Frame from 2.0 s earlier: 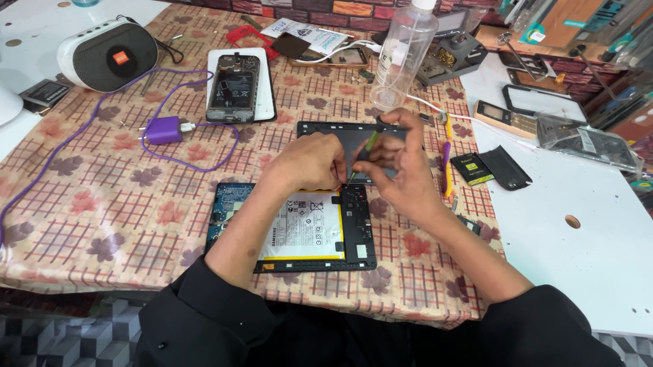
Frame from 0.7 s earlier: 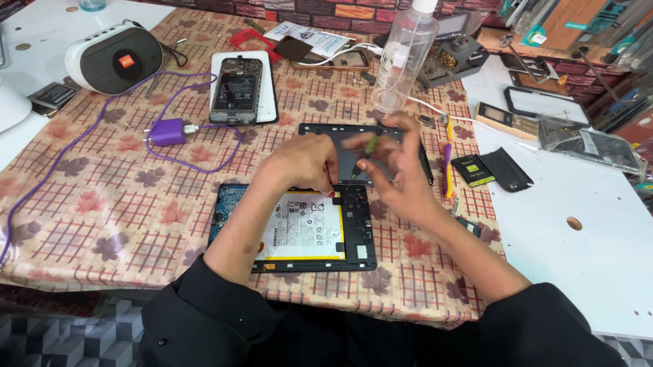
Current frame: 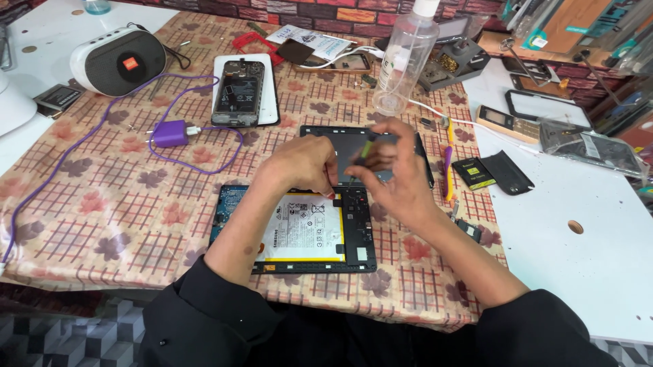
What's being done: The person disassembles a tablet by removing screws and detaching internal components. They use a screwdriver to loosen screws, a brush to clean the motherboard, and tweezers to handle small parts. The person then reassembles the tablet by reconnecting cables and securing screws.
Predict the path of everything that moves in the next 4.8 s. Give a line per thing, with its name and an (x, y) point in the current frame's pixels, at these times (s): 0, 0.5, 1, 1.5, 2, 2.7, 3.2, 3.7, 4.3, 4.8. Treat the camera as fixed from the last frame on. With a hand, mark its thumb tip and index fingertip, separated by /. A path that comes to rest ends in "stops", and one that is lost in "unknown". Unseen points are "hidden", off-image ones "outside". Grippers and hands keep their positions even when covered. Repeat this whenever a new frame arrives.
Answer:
green and black precision screwdriver: (361, 158) (358, 167) (384, 145) (384, 146) (386, 145) (388, 156) (383, 163) stops
left hand: (326, 198)/(329, 182) (325, 198)/(325, 183) (330, 200)/(333, 184) (333, 200)/(336, 185) (335, 197)/(339, 186) (343, 197)/(342, 184) (348, 209)/(351, 185) stops
right hand: (355, 174)/(380, 130) (354, 175)/(372, 141) (376, 156)/(412, 117) (376, 162)/(409, 122) (377, 160)/(410, 120) (381, 170)/(411, 119) (382, 179)/(405, 122) (383, 181)/(401, 125) stops

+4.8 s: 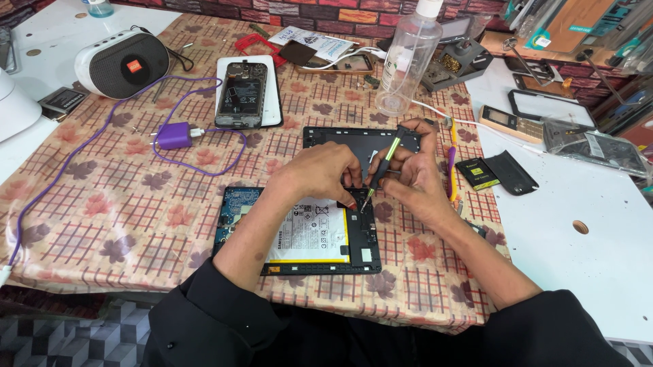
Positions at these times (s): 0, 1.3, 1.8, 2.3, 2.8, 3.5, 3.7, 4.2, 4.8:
green and black precision screwdriver: (384, 166) (373, 176) (377, 174) (372, 178) (373, 176) (368, 173) (371, 175) (374, 175) (367, 174)
left hand: (350, 210)/(352, 187) (347, 209)/(341, 184) (349, 209)/(351, 186) (348, 209)/(349, 184) (345, 210)/(336, 183) (346, 209)/(342, 185) (347, 207)/(343, 186) (348, 207)/(351, 185) (347, 208)/(344, 185)
right hand: (385, 183)/(403, 126) (371, 191)/(385, 151) (366, 188)/(392, 144) (360, 196)/(388, 148) (371, 187)/(387, 150) (364, 193)/(383, 148) (365, 193)/(384, 148) (365, 189)/(386, 146) (361, 194)/(381, 151)

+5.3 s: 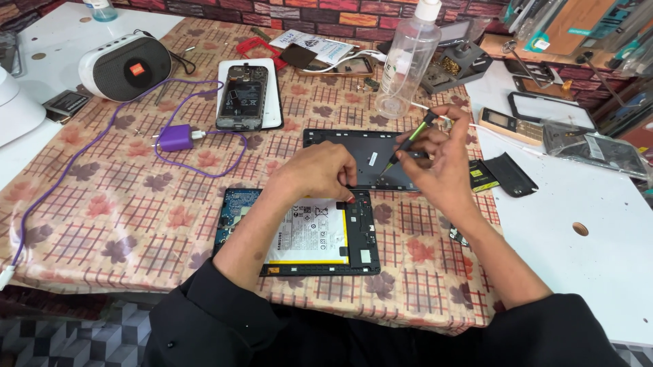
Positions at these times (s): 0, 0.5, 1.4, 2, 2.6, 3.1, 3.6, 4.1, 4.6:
green and black precision screwdriver: (407, 144) (402, 146) (385, 175) (385, 176) (385, 177) (379, 188) (388, 190) (379, 188) (373, 188)
left hand: (348, 202)/(345, 185) (347, 201)/(344, 187) (353, 226)/(349, 216) (353, 225)/(350, 215) (353, 225)/(350, 214) (352, 225)/(350, 214) (355, 225)/(346, 212) (350, 224)/(342, 210) (349, 224)/(341, 213)
right hand: (402, 153)/(434, 112) (396, 158)/(423, 117) (383, 187)/(395, 134) (383, 190)/(396, 135) (383, 190)/(396, 136) (376, 206)/(386, 155) (368, 200)/(399, 154) (378, 203)/(390, 160) (370, 207)/(383, 160)

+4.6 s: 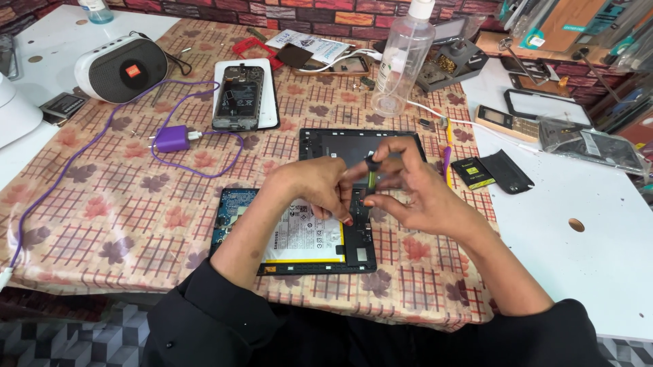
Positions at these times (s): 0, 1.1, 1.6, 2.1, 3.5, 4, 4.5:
green and black precision screwdriver: (370, 188) (394, 148) (391, 145) (396, 143) (397, 142) (400, 141) (409, 137)
left hand: (347, 224)/(340, 213) (346, 224)/(337, 213) (347, 224)/(336, 213) (346, 223)/(336, 213) (348, 177)/(353, 172) (337, 173)/(352, 164) (360, 179)/(359, 170)
right hand: (369, 207)/(381, 159) (391, 166)/(422, 118) (382, 157)/(419, 126) (386, 156)/(427, 124) (389, 154)/(428, 117) (392, 152)/(432, 116) (401, 146)/(446, 112)

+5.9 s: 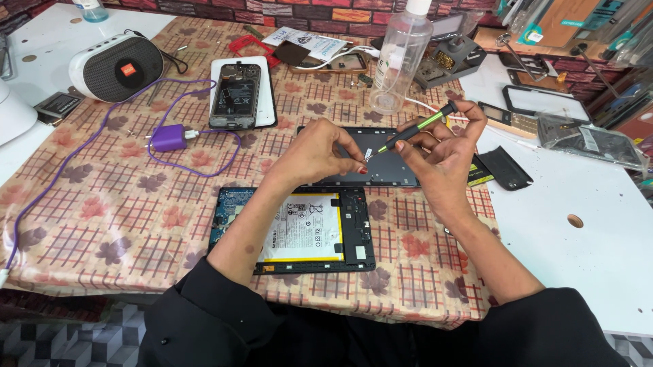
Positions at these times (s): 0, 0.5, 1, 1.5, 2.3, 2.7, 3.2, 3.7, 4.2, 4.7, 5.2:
green and black precision screwdriver: (409, 134) (404, 148) (379, 182) (363, 198) (360, 205) (364, 202) (361, 209) (355, 210) (363, 201) (362, 203) (355, 209)
left hand: (359, 170)/(359, 161) (346, 200)/(351, 175) (342, 214)/(346, 197) (343, 213)/(344, 196) (338, 208)/(347, 199) (340, 212)/(347, 197) (338, 212)/(345, 199) (333, 207)/(345, 197) (340, 213)/(344, 197) (339, 212)/(344, 199) (332, 204)/(344, 196)
right hand: (399, 144)/(449, 102) (396, 163)/(438, 109) (380, 200)/(396, 144) (367, 216)/(381, 160) (362, 217)/(373, 172) (357, 216)/(379, 170) (354, 228)/(374, 181) (360, 220)/(363, 175) (361, 220)/(378, 175) (356, 222)/(377, 170) (357, 223)/(366, 177)

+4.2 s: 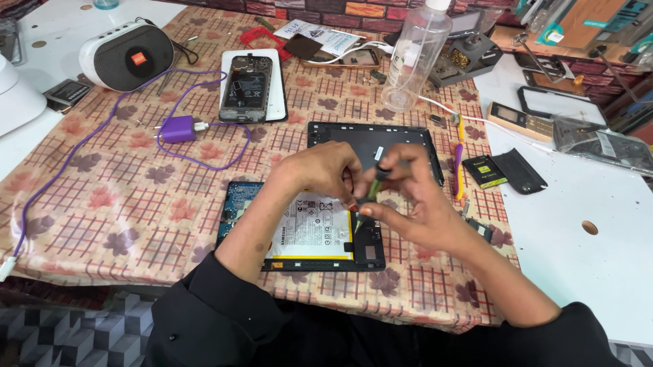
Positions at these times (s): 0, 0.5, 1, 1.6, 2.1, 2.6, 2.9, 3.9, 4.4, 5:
green and black precision screwdriver: (370, 197) (369, 198) (362, 204) (361, 199) (381, 164) (389, 148) (386, 150) (386, 203) (383, 208) (383, 209)
left hand: (345, 208)/(350, 192) (345, 207)/(350, 194) (338, 198)/(351, 191) (341, 207)/(347, 194) (341, 208)/(339, 181) (338, 198)/(337, 179) (340, 198)/(339, 180) (366, 255)/(364, 202) (369, 260)/(365, 217) (369, 262)/(364, 211)
right hand: (368, 215)/(387, 171) (363, 217)/(386, 165) (364, 219)/(375, 172) (363, 220)/(372, 168) (382, 176)/(415, 124) (386, 160)/(422, 128) (383, 161)/(419, 129) (392, 213)/(387, 155) (390, 222)/(383, 163) (385, 223)/(381, 164)

